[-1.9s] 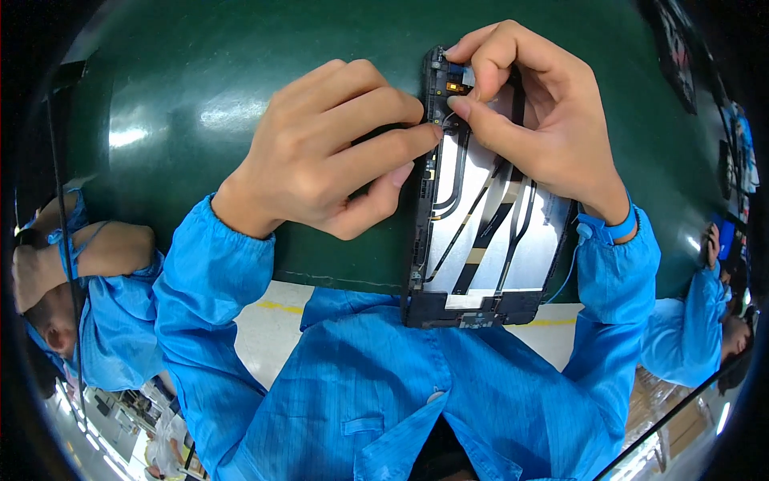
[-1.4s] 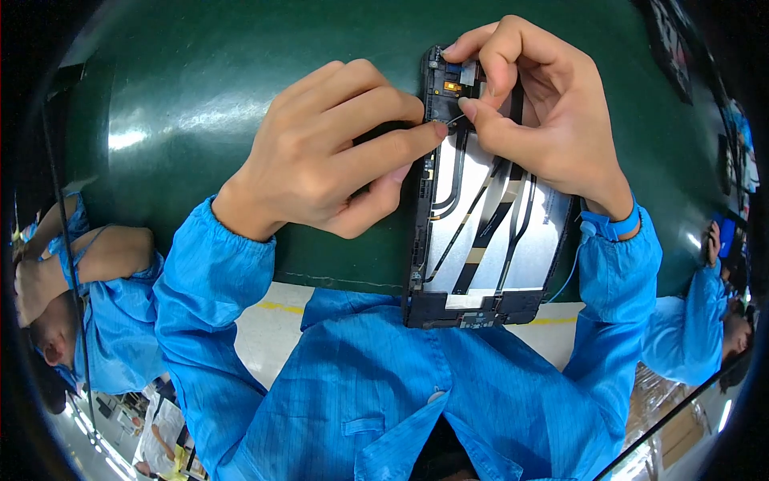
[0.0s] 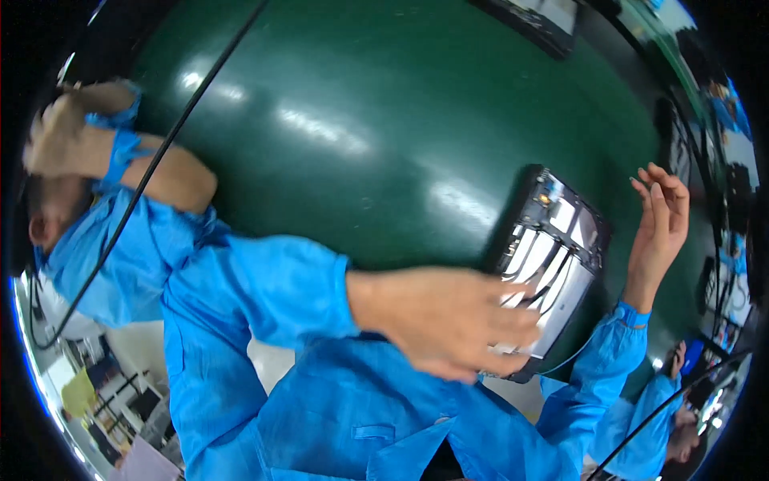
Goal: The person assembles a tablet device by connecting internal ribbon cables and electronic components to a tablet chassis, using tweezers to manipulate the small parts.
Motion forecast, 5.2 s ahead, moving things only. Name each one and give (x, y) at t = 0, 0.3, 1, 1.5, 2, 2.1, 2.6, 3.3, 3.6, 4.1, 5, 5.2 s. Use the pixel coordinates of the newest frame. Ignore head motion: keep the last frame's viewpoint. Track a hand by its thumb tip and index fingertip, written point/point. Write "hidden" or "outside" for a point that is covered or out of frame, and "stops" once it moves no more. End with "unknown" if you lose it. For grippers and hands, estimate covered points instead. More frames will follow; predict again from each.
open black tablet chassis with silver plate: (547, 274) (595, 280) (638, 77) (643, 66) stops
open black tablet chassis with silver plate: hidden (685, 159) (685, 159) (685, 159) (685, 159) (704, 166) (690, 210) (586, 309) (585, 312) (587, 311) (593, 320) (595, 321)
left hand: (470, 371)/(522, 353) (490, 337)/(561, 331) (624, 148)/(638, 129) (631, 194)/(637, 174) (640, 217)/(646, 204) (642, 219)/(648, 206) (649, 199)/(654, 193) (623, 223)/(622, 208) (585, 243)/(613, 220) (575, 256)/(626, 222) (574, 264)/(636, 239) (572, 263)/(638, 241)
right hand: (657, 191)/(659, 178) (661, 236)/(667, 223) (659, 209)/(662, 201) (656, 215)/(668, 195) (688, 209)/(717, 200) (687, 210)/(715, 199) (654, 259)/(683, 240) (549, 402)/(550, 393) (624, 344)/(629, 333) (618, 267)/(625, 262) (635, 258)/(641, 262) (637, 262)/(642, 266)

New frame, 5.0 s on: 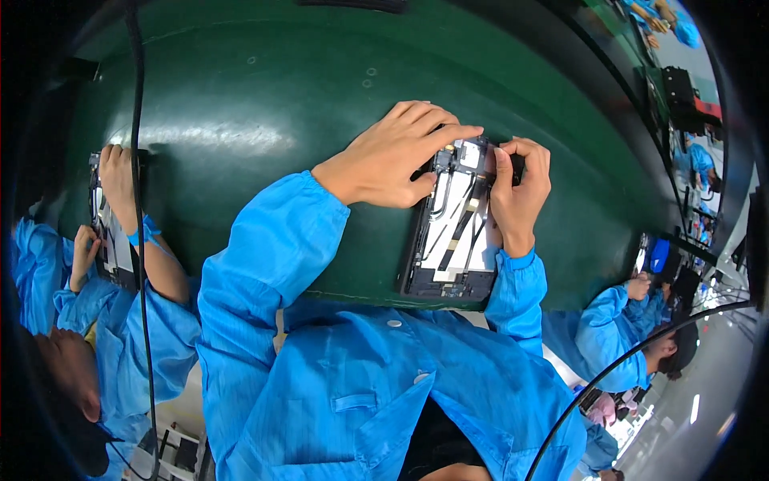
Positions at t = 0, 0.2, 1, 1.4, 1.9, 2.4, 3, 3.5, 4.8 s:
left hand: (423, 175)/(477, 133) (421, 174)/(480, 135) (421, 174)/(487, 137) (423, 170)/(477, 122) (421, 172)/(446, 167) (417, 191)/(447, 181) (414, 235)/(443, 228) (404, 218)/(434, 212) (411, 179)/(422, 164)
right hand: (498, 150)/(505, 152) (501, 154)/(506, 155) (503, 163)/(506, 164) (497, 175)/(503, 175) (485, 180)/(489, 177) (479, 195)/(486, 195) (482, 184)/(487, 180) (479, 189)/(480, 190) (478, 193)/(482, 196)

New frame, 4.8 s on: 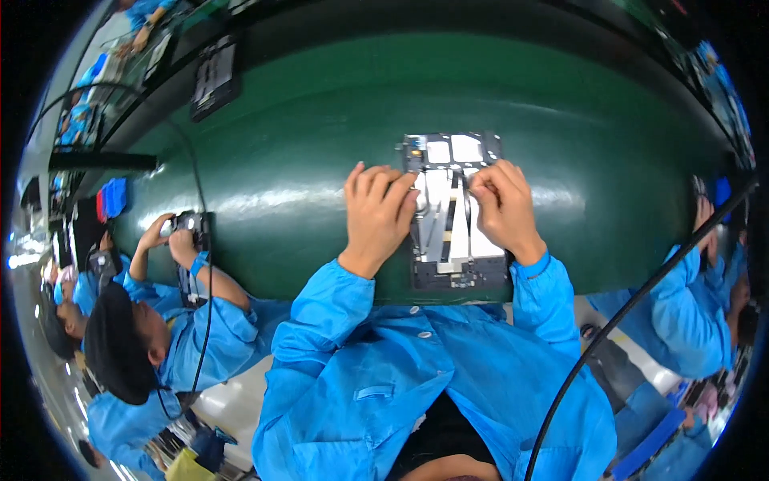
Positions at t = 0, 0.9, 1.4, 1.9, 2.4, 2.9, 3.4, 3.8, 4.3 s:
open black tablet chassis with silver plate: (454, 212) (457, 213) (458, 216) (455, 213) (460, 212) (469, 213) (470, 209) (471, 207) (475, 205)
left hand: (411, 194)/(413, 178) (401, 188)/(412, 174) (435, 207)/(440, 193) (447, 236)/(462, 215) (463, 210)/(476, 193) (487, 225)/(492, 204) (503, 219)/(496, 201) (502, 218)/(496, 198) (504, 211)/(498, 194)
right hand: (477, 188)/(480, 190) (476, 175)/(481, 175) (473, 166)/(478, 166) (484, 170)/(488, 170) (502, 170)/(507, 172) (514, 172)/(515, 175) (507, 160)/(520, 169) (513, 160)/(518, 171) (513, 164)/(513, 163)

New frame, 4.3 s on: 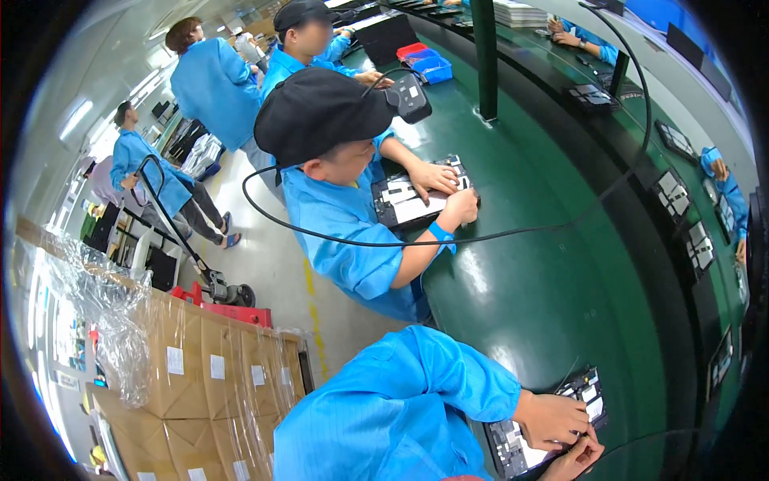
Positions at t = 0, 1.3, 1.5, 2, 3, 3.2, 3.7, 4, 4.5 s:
left hand: (551, 449)/(563, 439) (541, 437)/(565, 440) (540, 437)/(565, 439) (543, 435)/(567, 438) (549, 429)/(575, 430) (548, 430)/(576, 430) (542, 430)/(571, 428) (541, 434)/(569, 435) (537, 438)/(568, 436)
right hand: (587, 438)/(586, 436) (585, 435)/(588, 440) (583, 436)/(584, 443) (585, 433)/(583, 441) (595, 424)/(605, 416) (594, 422)/(603, 417) (595, 412)/(597, 414) (592, 412)/(596, 412) (597, 412)/(598, 421)

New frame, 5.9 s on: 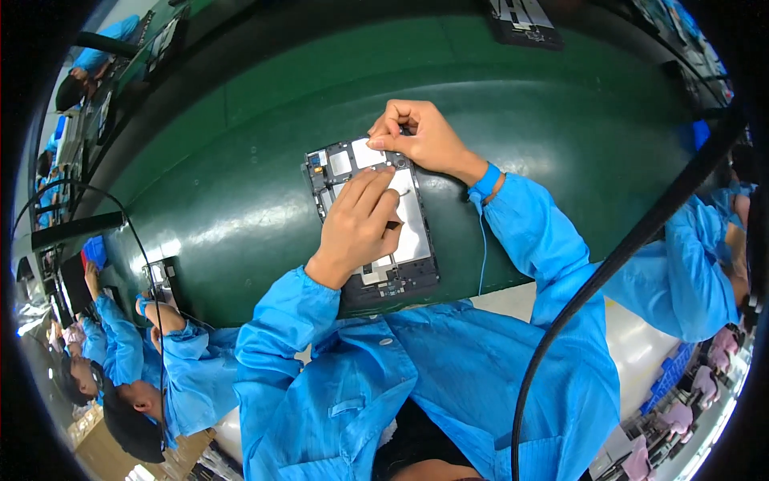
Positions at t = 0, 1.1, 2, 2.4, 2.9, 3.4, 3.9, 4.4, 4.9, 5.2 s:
right hand: (372, 145)/(397, 139) (418, 172)/(426, 152) (417, 170)/(425, 147) (406, 160)/(421, 143) (367, 149)/(393, 142) (366, 153)/(393, 146) (367, 158)/(388, 150) stops

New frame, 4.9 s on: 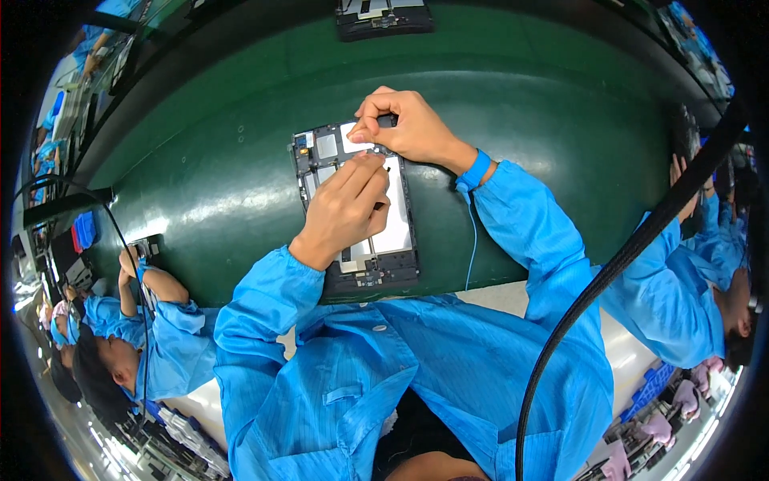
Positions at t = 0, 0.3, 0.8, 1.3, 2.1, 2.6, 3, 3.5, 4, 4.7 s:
left hand: (371, 192)/(382, 173) (372, 191)/(383, 171) (374, 190)/(384, 173) (371, 197)/(384, 168) (347, 199)/(348, 161) (303, 231)/(307, 215) (310, 259)/(318, 243) (311, 253)/(320, 236) (317, 258)/(325, 239) (324, 256)/(327, 242)
right hand: (355, 139)/(377, 133) (356, 140)/(377, 134) (357, 139)/(378, 134) (346, 141)/(364, 135) (362, 124)/(346, 99) (385, 105)/(376, 102) (343, 216)/(322, 210) (338, 221)/(326, 221) (348, 215)/(331, 219) (349, 211)/(330, 207)

